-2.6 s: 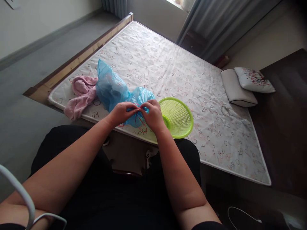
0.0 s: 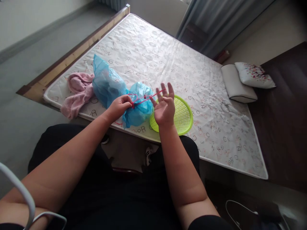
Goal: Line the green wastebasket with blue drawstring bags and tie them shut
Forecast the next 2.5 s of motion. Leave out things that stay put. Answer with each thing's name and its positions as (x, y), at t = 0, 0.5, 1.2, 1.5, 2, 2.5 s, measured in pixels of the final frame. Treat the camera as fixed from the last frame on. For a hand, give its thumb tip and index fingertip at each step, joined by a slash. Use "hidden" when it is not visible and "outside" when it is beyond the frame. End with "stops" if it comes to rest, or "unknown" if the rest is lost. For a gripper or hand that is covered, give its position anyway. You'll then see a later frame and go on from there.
green mesh wastebasket: (177, 116) (177, 116) (177, 116) (177, 116) (191, 118) (187, 119)
left hand: (132, 106)/(132, 105) (131, 102)/(130, 100) (136, 100)/(133, 96) (134, 102)/(132, 98) (136, 104)/(136, 97) (140, 108)/(139, 96)
right hand: (162, 96)/(167, 81) (157, 97)/(154, 95) (151, 102)/(157, 88) (157, 105)/(167, 92) (157, 107)/(163, 100) (143, 112)/(140, 107)

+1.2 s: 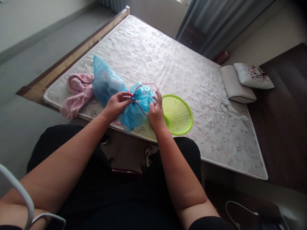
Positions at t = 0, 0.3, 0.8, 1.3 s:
green mesh wastebasket: (176, 115) (176, 115) (189, 118) (186, 119)
left hand: (135, 101)/(132, 96) (133, 103)/(131, 98) (135, 104)/(135, 98) (139, 109)/(139, 97)
right hand: (150, 103)/(156, 89) (156, 106)/(166, 92) (157, 108)/(162, 101) (143, 112)/(139, 108)

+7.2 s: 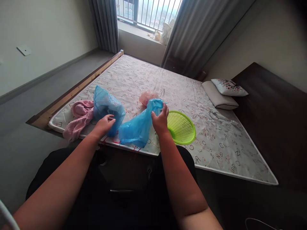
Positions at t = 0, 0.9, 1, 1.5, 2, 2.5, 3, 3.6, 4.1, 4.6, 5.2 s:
blue drawstring bag: (134, 134) (152, 121) stops
blue drawstring bag: (108, 107) (113, 111) (113, 111) (118, 114) (107, 119) (109, 121) (115, 118) (120, 119) (119, 120) (120, 120) (117, 126)
left hand: (116, 120)/(114, 118) (120, 134)/(118, 133) (121, 132)/(120, 131) (119, 123)/(118, 121) (121, 120)/(121, 119) (116, 117)/(114, 114) (129, 121)/(127, 119) (129, 122)/(128, 119) (127, 121)/(128, 120) (132, 123)/(130, 120) (129, 128)/(126, 129)

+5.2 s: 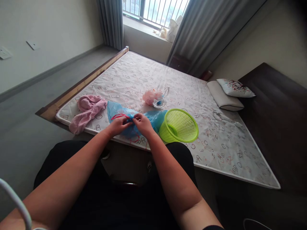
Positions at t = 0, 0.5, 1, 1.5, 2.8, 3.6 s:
blue drawstring bag: (123, 118) (124, 118) (124, 116) (127, 118) stops
left hand: (133, 123)/(130, 124) (134, 124)/(132, 124) (135, 123)/(131, 124) (135, 121)/(130, 124) (127, 114)/(127, 113) (135, 119)/(136, 116)
right hand: (132, 119)/(133, 119) (133, 120)/(134, 120) (130, 120)/(133, 116) (138, 116)/(139, 117) (146, 117)/(145, 115) (144, 114)/(143, 113)

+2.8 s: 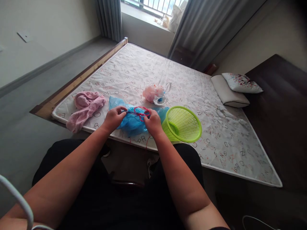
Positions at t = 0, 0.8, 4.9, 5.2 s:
blue drawstring bag: (129, 117) (127, 117) (110, 124) (113, 131)
left hand: (125, 112)/(126, 111) (134, 118)/(135, 114) (115, 109)/(117, 112) (119, 118)/(125, 118)
right hand: (146, 116)/(145, 113) (143, 113)/(143, 111) (140, 115)/(141, 103) (130, 129)/(127, 127)

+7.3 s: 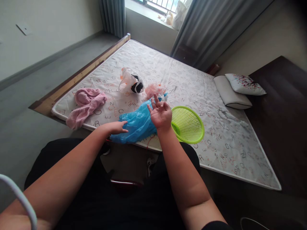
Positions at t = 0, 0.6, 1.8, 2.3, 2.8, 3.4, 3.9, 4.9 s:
left hand: (128, 132)/(128, 122) (128, 132)/(128, 122) (131, 126)/(130, 119) (133, 128)/(133, 122) (135, 129)/(134, 122) (135, 130)/(134, 123) (135, 130)/(135, 123) (135, 125)/(134, 121)
right hand: (165, 101)/(157, 105) (169, 98)/(155, 92) (134, 134)/(135, 130) (135, 136)/(135, 131) (136, 136)/(137, 132) (136, 136)/(137, 132) (136, 135)/(136, 127) (137, 134)/(136, 126)

